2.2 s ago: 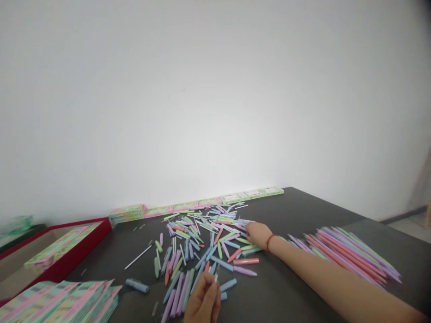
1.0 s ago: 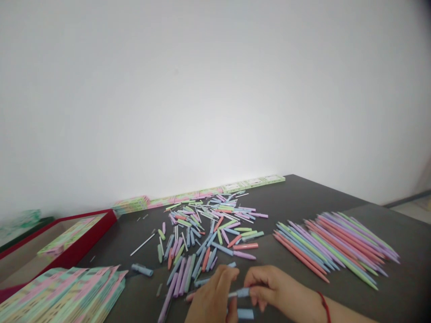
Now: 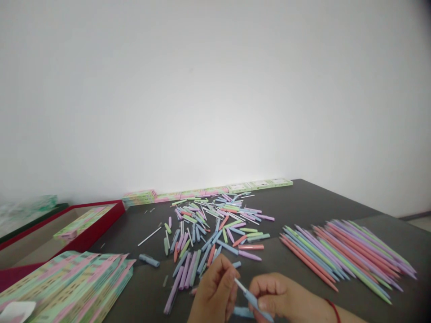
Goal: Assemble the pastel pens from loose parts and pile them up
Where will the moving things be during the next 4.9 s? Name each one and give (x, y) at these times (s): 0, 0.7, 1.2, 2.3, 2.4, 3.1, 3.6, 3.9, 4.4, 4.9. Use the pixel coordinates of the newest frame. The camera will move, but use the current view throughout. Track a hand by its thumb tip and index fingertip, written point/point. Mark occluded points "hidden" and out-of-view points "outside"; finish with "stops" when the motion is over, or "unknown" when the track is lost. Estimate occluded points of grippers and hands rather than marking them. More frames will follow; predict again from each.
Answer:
blue pen tip section: (258, 306) (272, 284) (276, 302) (255, 306) (262, 308) (252, 291) (253, 291) (250, 295) (249, 298) (250, 292)
white pen refill: (241, 286) (249, 265) (257, 298) hidden hidden hidden hidden hidden hidden (235, 286)
blue pen barrel: (242, 312) (245, 312) (236, 294) (242, 303) (242, 303) (238, 294) (237, 295) (236, 295) (239, 296) (222, 280)
left hand: (236, 268)/(235, 282) (246, 316)/(246, 308) (229, 300)/(234, 297) (244, 306)/(242, 302) (246, 305)/(242, 303) (232, 302)/(238, 299) unknown
right hand: (260, 309)/(257, 315) (269, 285)/(267, 290) (289, 311)/(283, 317) (257, 317)/(255, 313) (254, 308)/(254, 312) (260, 297)/(264, 301) (257, 289)/(259, 303) (256, 300)/(254, 298) (257, 309)/(242, 304) (257, 301)/(246, 299)

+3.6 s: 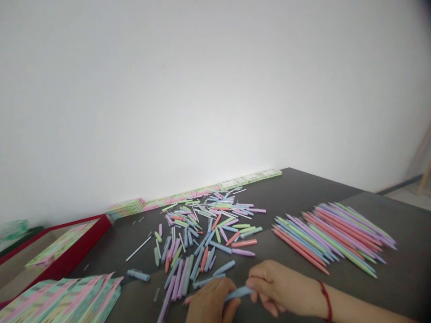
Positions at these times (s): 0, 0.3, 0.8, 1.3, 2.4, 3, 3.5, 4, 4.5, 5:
blue pen tip section: (248, 290) (245, 294) (244, 298) (245, 291) hidden hidden hidden hidden hidden (261, 271)
white pen refill: hidden hidden hidden (230, 288) (241, 257) (238, 269) (242, 257) (240, 246) stops
blue pen barrel: (232, 297) (231, 297) (235, 298) (216, 286) hidden hidden hidden outside stops
blue pen barrel: hidden hidden hidden hidden (221, 247) (221, 247) (221, 247) (225, 241) (221, 256) (246, 293)
right hand: (251, 287)/(254, 301) (251, 299)/(249, 297) (253, 307)/(238, 305) (253, 298)/(241, 299) (251, 267)/(251, 276) (251, 272)/(249, 278) (252, 263)/(255, 274) (248, 256)/(248, 264) (247, 259)/(248, 267) (247, 255)/(247, 271)

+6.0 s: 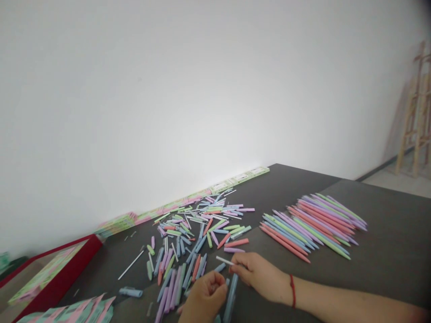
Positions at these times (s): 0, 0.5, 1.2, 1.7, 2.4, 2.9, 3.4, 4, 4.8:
blue pen tip section: hidden hidden (239, 274) (240, 275) (251, 298) (254, 267) hidden hidden hidden
white pen refill: (226, 261) (225, 260) (223, 264) (223, 265) (225, 264) (237, 238) (232, 252) (225, 260) hidden
blue pen barrel: (231, 297) (227, 282) (230, 287) (229, 288) (225, 287) (227, 284) (223, 277) (223, 281) hidden
left hand: (228, 285)/(222, 292) (225, 292)/(226, 283) (223, 300)/(231, 286) (222, 302)/(230, 286) (227, 291)/(220, 261) (218, 292)/(221, 290) (214, 285)/(218, 285) (217, 289)/(222, 283) unknown
right hand: (232, 268)/(239, 277) (228, 272)/(232, 276) (230, 276)/(234, 284) (231, 278)/(233, 285) (224, 279)/(226, 286) (233, 245)/(232, 252) (233, 262)/(233, 268) (231, 269)/(226, 281) (242, 289)/(232, 271)

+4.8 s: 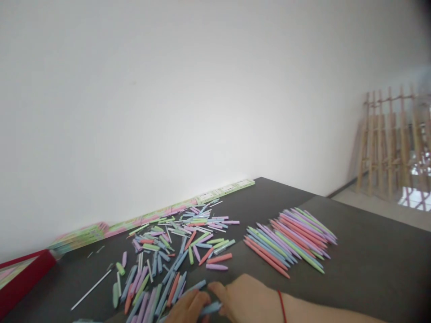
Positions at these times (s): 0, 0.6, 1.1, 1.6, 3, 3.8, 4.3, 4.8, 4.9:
blue pen tip section: hidden hidden (219, 299) (217, 295) (223, 302) (219, 304) (219, 308) (219, 287) (224, 295)
blue pen barrel: hidden hidden (208, 306) (205, 305) (210, 307) (207, 309) (208, 312) (197, 287) (194, 285)
right hand: (223, 313)/(214, 292) outside/(203, 282) (225, 303)/(227, 301) (222, 294)/(223, 298) (219, 296)/(225, 304) (218, 310)/(222, 312) (221, 316)/(225, 322) (218, 290)/(224, 302) (214, 289)/(218, 306)

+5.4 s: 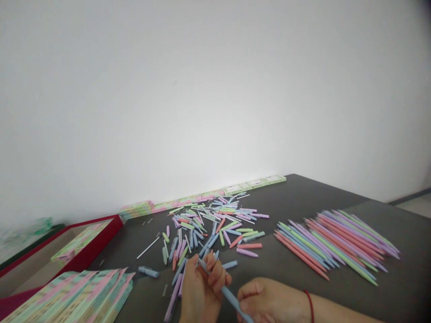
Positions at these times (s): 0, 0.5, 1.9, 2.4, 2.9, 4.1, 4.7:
blue pen tip section: (245, 315) (237, 312) (257, 268) (254, 268) (249, 267) (248, 278) (250, 265)
blue pen barrel: (222, 287) (220, 292) hidden (241, 283) (239, 279) (239, 286) (236, 280)
left hand: (203, 252)/(208, 270) (202, 254)/(206, 279) unknown
right hand: (238, 310)/(242, 319) (238, 322)/(241, 322) (248, 275)/(240, 277) (247, 277)/(245, 276) (245, 271)/(253, 276) (248, 269)/(254, 278) (249, 263)/(256, 270)

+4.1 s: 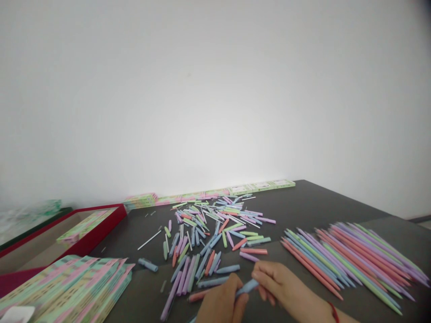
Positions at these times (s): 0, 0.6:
blue pen tip section: (251, 285) (254, 271)

